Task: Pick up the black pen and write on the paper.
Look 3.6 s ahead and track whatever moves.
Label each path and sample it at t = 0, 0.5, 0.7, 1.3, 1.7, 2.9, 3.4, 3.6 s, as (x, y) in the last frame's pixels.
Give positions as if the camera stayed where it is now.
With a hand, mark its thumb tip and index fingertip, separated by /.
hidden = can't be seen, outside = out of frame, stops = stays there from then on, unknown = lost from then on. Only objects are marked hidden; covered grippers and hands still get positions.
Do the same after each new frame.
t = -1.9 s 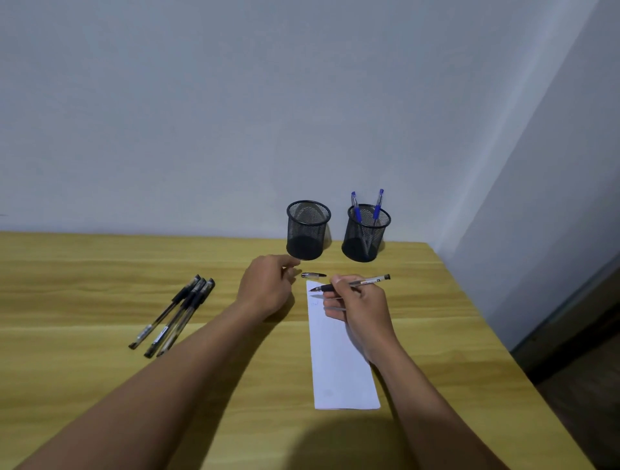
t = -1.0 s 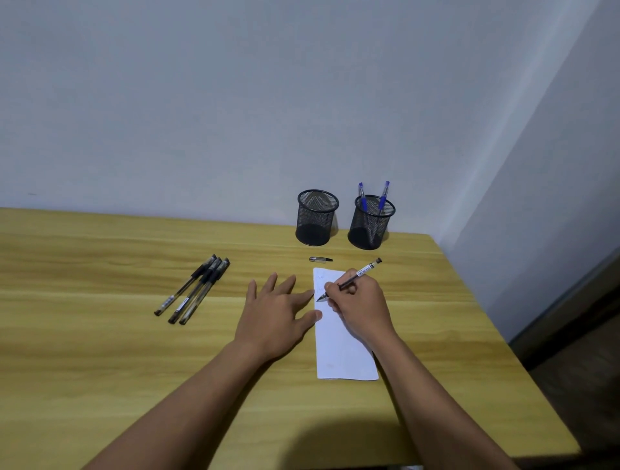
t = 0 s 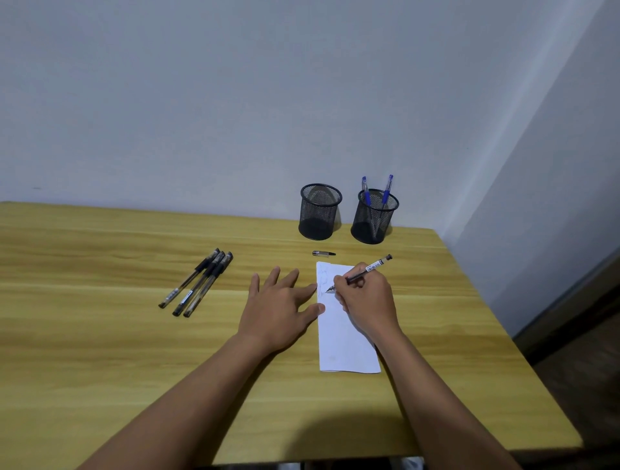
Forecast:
black gel pen: (359, 274) (365, 273) (370, 262) (377, 243) (390, 230) (356, 227) (344, 161) (334, 174)
pen cap with black clip: (324, 253) (324, 253) (324, 253) (324, 249) (334, 229) (336, 203) (352, 139) (340, 154)
left hand: (323, 302)/(316, 280) (323, 301)/(316, 279) (319, 290)/(315, 283) (320, 246)/(322, 247) (333, 231)/(337, 230) (331, 183)/(325, 172) (332, 214)/(311, 196) (336, 216)/(321, 197)
right hand: (339, 279)/(344, 286) (345, 279)/(349, 288) (348, 263)/(349, 270) (359, 240)/(356, 244) (367, 226)/(366, 225) (351, 226)/(344, 219) (340, 164)/(342, 164) (331, 176)/(333, 176)

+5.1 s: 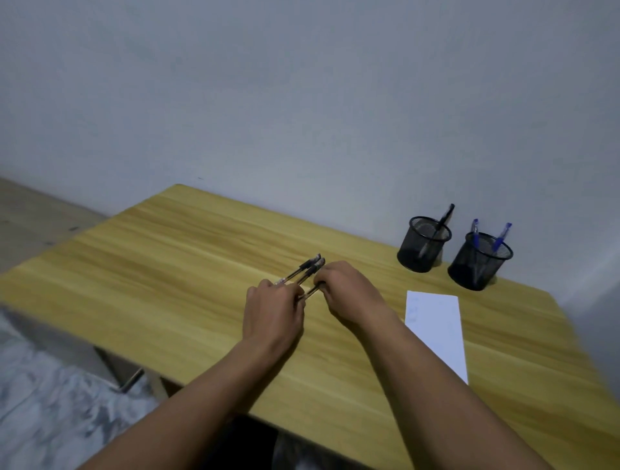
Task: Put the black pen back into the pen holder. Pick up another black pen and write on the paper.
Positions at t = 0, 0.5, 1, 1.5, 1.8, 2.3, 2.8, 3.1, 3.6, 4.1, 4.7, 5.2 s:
black gel pen: (310, 293) (380, 254) (467, 273) (461, 269) (480, 277) (461, 292) (456, 299) (454, 314) (452, 321) (452, 325) (458, 323) (475, 314)
pen cap with black clip: hidden (380, 280) (424, 266) (422, 264) (393, 253) (411, 282) stops
left hand: (302, 295)/(301, 297) (359, 261)/(345, 233) (418, 267)/(420, 260) (415, 260)/(417, 263) (389, 248)/(391, 248) (410, 276)/(410, 275) (414, 329)/(401, 310) (410, 345)/(404, 315) (410, 347)/(404, 316) (411, 347)/(406, 317) (412, 347)/(405, 317) (416, 323)/(403, 303)
right hand: (324, 283)/(316, 286) (382, 261)/(378, 260) (438, 263)/(434, 263) (441, 260)/(434, 265) (458, 267)/(454, 271) (444, 281)/(439, 291) (439, 291)/(430, 294) (428, 311)/(429, 319) (426, 316)/(427, 329) (425, 322)/(428, 332) (433, 320)/(433, 331) (447, 310)/(447, 317)

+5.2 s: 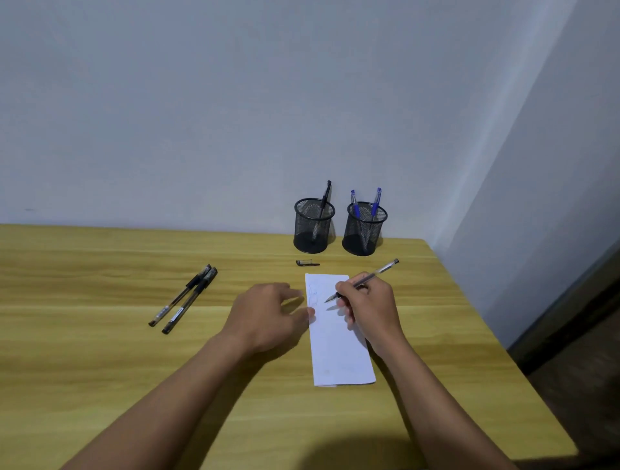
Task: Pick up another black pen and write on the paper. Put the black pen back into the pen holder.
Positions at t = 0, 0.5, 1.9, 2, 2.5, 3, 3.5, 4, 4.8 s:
black gel pen: (362, 281) (366, 249) (358, 245) (351, 243) (343, 224) (337, 179) (326, 209) stops
pen cap with black clip: (307, 264) (311, 264) (318, 251) (316, 245) (320, 206) (347, 156) (334, 189) stops
pen cap with black clip: (211, 274) (211, 274) (211, 274) (211, 274) (211, 274) (211, 274) (211, 274) (211, 274) (247, 265)
left hand: (313, 308)/(301, 291) (299, 254)/(302, 255) (308, 249)/(314, 246) (302, 243)/(307, 242) (303, 200)/(307, 201) (327, 232)/(310, 211) (313, 228)/(289, 211) (209, 281)/(201, 260) (179, 311)/(189, 302)
right hand: (340, 285)/(341, 292) (346, 247)/(343, 251) (327, 243)/(325, 246) (338, 240)/(334, 239) (340, 228)/(333, 226) (332, 180)/(335, 182) (339, 186)/(339, 178) (236, 254)/(232, 246) (217, 292)/(208, 298)

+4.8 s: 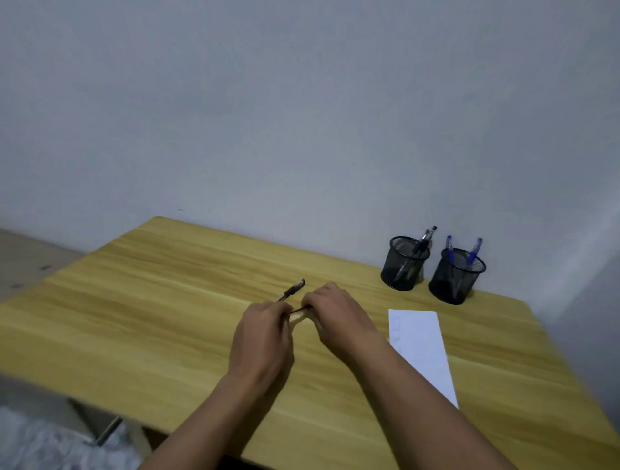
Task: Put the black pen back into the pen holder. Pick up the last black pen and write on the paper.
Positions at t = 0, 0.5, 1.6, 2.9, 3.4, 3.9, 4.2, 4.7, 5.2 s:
black gel pen: (299, 309) (408, 276) (459, 296) (450, 335) (449, 341) (439, 348) (440, 349) (447, 349) (459, 349)
pen cap with black clip: (340, 287) (368, 287) (404, 288) (396, 304) stops
left hand: (285, 313)/(293, 307) (358, 285)/(366, 284) (399, 286)/(405, 282) (389, 325)/(386, 305) (400, 369)/(387, 326) stops
right hand: (313, 305)/(304, 309) (390, 280)/(385, 275) (420, 286)/(418, 289) (426, 328)/(424, 335) (420, 336)/(417, 344) (410, 348)/(414, 358) (413, 349)/(416, 358) (419, 351)/(423, 359) (429, 348)/(433, 357)

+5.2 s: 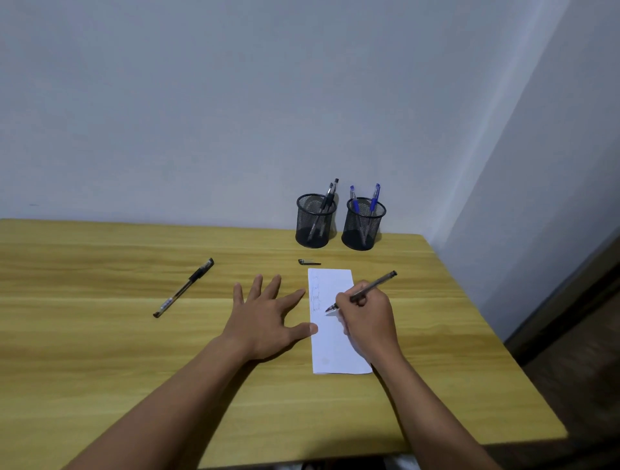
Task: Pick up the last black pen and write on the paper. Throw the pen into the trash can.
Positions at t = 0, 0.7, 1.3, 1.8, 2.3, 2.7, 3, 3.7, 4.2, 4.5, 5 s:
black gel pen: (361, 292) (383, 259) (369, 232) (369, 231) (344, 232) (354, 230) (364, 232) (499, 295) (565, 409) (546, 448) outside
pen cap with black clip: (309, 263) (306, 263) (326, 234) (327, 233) (308, 231) (320, 225) (331, 227) (460, 281) (528, 383) (523, 427) (516, 465)
left hand: (316, 324)/(303, 286) (301, 257)/(302, 257) (318, 234)/(325, 231) (314, 234)/(322, 230) (295, 230)/(302, 229) (311, 220)/(316, 217) (320, 224)/(328, 222) (454, 288)/(445, 270) (529, 388)/(495, 333) (529, 392)/(496, 334) (532, 396)/(495, 336)
right hand: (341, 297)/(345, 304) (367, 254)/(362, 260) (353, 229)/(350, 230) (347, 227)/(344, 230) (357, 230)/(354, 227) (348, 231)/(345, 228) (363, 234)/(359, 232) (511, 299)/(503, 295) (580, 423)/(575, 410) (556, 461)/(553, 452) outside

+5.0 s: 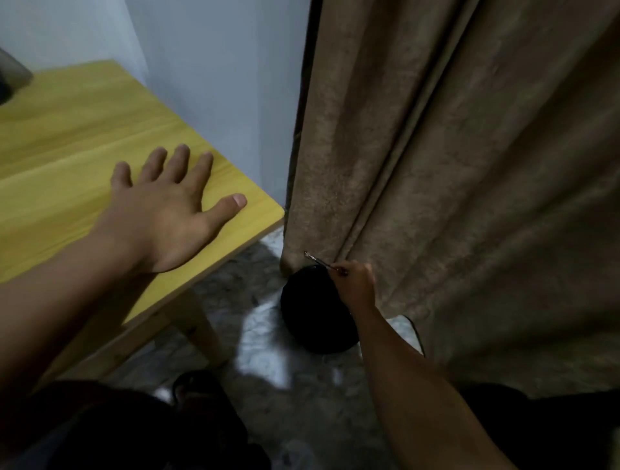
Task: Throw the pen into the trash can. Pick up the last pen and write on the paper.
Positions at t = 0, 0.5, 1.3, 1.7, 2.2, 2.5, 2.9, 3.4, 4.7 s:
left hand: (239, 195)/(207, 149) (241, 194)/(209, 148) (226, 182)/(201, 162) outside unknown
right hand: (331, 271)/(330, 271) (327, 276)/(327, 275) (320, 206)/(325, 191) (97, 94)/(128, 61) outside outside outside outside outside

